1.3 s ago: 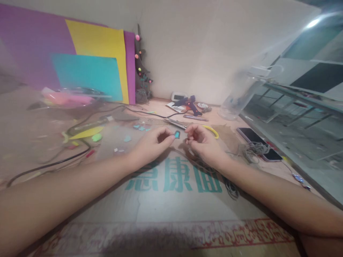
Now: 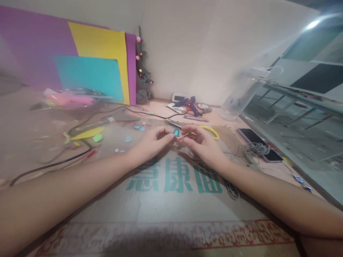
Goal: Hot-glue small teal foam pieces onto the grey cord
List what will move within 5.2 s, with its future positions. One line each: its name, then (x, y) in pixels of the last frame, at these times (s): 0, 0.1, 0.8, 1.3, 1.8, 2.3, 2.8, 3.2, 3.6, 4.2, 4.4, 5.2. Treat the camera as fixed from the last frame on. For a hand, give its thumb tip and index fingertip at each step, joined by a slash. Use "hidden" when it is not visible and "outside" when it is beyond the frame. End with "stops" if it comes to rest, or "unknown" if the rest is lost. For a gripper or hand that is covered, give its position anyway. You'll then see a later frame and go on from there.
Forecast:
small teal foam piece: (176, 133) (180, 137) (190, 134) (189, 141) (189, 135) (183, 140) (180, 138) (178, 137) (175, 132) (170, 127) (169, 125) hidden
scissors with yellow and orange handles: (192, 128) (192, 128) (192, 128) (192, 128) (192, 128) (192, 128) (192, 128) (192, 128) (194, 131) (204, 123) (195, 129) (193, 132)
left hand: (176, 136)/(173, 142) (177, 138)/(175, 143) (177, 139)/(182, 138) (180, 146)/(177, 147) (173, 143)/(171, 146) (177, 138)/(176, 143) (178, 140)/(175, 146) (177, 139)/(173, 145) (175, 133)/(168, 141) (170, 128)/(167, 136) (168, 129)/(165, 135) (169, 132)/(168, 133)
right hand: (182, 140)/(184, 134) (182, 139)/(181, 136) (192, 131)/(191, 134) (192, 137)/(189, 140) (194, 132)/(191, 136) (185, 136)/(187, 141) (181, 141)/(182, 142) (188, 131)/(186, 136) (198, 138)/(194, 128) (195, 131)/(198, 118) (190, 139)/(190, 124) (189, 142)/(191, 130)

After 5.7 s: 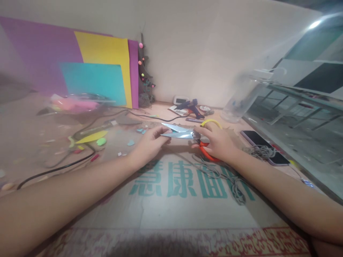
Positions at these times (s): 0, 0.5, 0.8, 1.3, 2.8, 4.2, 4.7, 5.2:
small teal foam piece: hidden hidden hidden (172, 130) hidden (183, 145) stops
scissors with yellow and orange handles: (195, 136) (195, 135) (196, 135) (202, 131) (196, 135) stops
left hand: (170, 138)/(171, 137) (169, 138)/(170, 137) (171, 134)/(170, 138) (173, 130)/(168, 139) (170, 136)/(169, 139) (180, 146)/(177, 152) (182, 146)/(183, 141) (181, 150)/(181, 149)
right hand: (192, 145)/(193, 133) (192, 145)/(193, 132) (193, 145)/(194, 132) (195, 140)/(197, 126) (192, 145)/(194, 132) (185, 145)/(185, 146) (185, 144)/(189, 149) (184, 146)/(188, 152)

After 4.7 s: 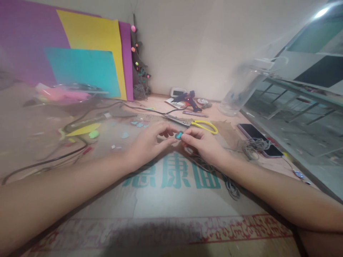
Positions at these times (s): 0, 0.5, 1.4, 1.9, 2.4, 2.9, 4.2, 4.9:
left hand: (177, 139)/(178, 134) (176, 142)/(176, 141) (175, 137)/(173, 138) (176, 138)/(175, 144) (176, 136)/(171, 146) (173, 141)/(172, 146) (167, 127)/(166, 134) (173, 129)/(170, 136)
right hand: (180, 136)/(184, 142) (179, 139)/(183, 144) (179, 139)/(182, 142) (180, 142)/(177, 143) (180, 137)/(181, 142) (179, 138)/(182, 143) (185, 129)/(186, 135) (185, 130)/(186, 135)

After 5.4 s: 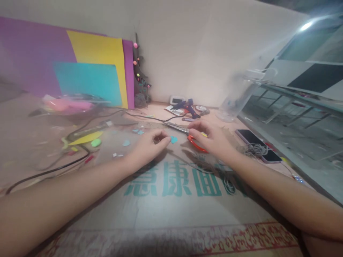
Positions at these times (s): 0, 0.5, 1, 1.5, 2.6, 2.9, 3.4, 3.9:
small teal foam piece: (174, 140) (174, 138) (171, 135) (169, 133) stops
blue hot glue gun: (187, 107) (187, 107) (190, 102) (204, 125) (195, 144) stops
left hand: (171, 138)/(168, 144) (171, 137)/(168, 143) (169, 135)/(165, 139) (166, 133)/(163, 138) stops
right hand: (191, 131)/(188, 130) (191, 115)/(193, 109) (190, 109)/(192, 106) (196, 132)/(195, 135) (189, 147)/(194, 147) stops

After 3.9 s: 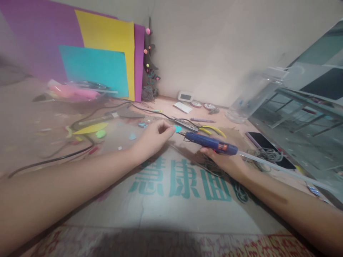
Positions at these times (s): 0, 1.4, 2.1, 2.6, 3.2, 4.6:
right hand: (198, 146)/(202, 145) (202, 143)/(206, 140) (202, 144)/(206, 141) (202, 144)/(206, 141) (200, 146)/(205, 143) (202, 144)/(205, 139)

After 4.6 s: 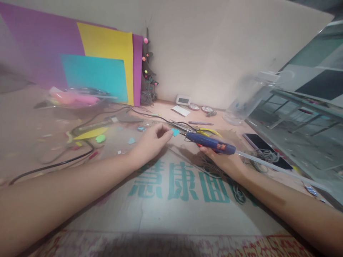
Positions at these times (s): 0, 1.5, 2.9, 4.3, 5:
small teal foam piece: (176, 133) (170, 125) (180, 139) (181, 140) (182, 144)
blue hot glue gun: (209, 143) (201, 110) stops
grey cord: (226, 178) (226, 178) (219, 178) (220, 180) (222, 183)
left hand: (173, 132)/(169, 136) (167, 125)/(164, 132) (178, 139)/(173, 143) (178, 139)/(173, 144) (179, 144)/(176, 147)
right hand: (200, 147)/(203, 142) (202, 115)/(209, 118) (192, 142)/(190, 146) (189, 146)/(188, 145) (188, 147)/(186, 151)

